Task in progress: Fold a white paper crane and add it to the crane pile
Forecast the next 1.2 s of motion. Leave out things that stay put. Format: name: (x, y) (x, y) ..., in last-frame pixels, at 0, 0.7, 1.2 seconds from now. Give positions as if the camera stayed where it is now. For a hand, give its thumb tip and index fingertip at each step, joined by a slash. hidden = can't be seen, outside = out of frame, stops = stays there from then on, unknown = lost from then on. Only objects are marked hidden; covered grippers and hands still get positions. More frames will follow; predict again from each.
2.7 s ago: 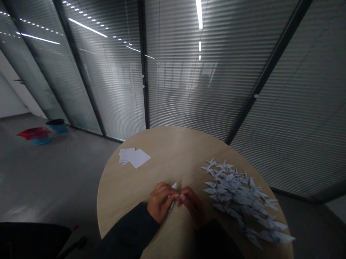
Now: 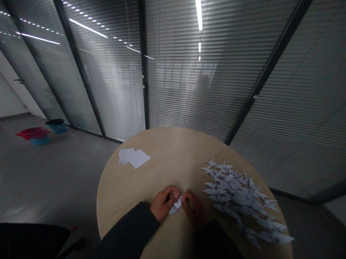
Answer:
white paper crane: (176, 204) (178, 193) (181, 195)
left hand: (180, 193)/(180, 197) (179, 194)/(177, 188) (180, 197)/(178, 187)
right hand: (183, 198)/(182, 203) (188, 193)/(184, 201) (183, 191)/(185, 196)

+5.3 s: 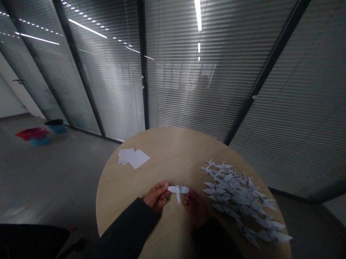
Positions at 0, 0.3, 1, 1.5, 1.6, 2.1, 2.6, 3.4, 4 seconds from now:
white paper crane: (178, 191) (179, 192) (178, 184) (181, 187) (181, 186) (181, 187) (189, 172) (199, 160) (198, 163)

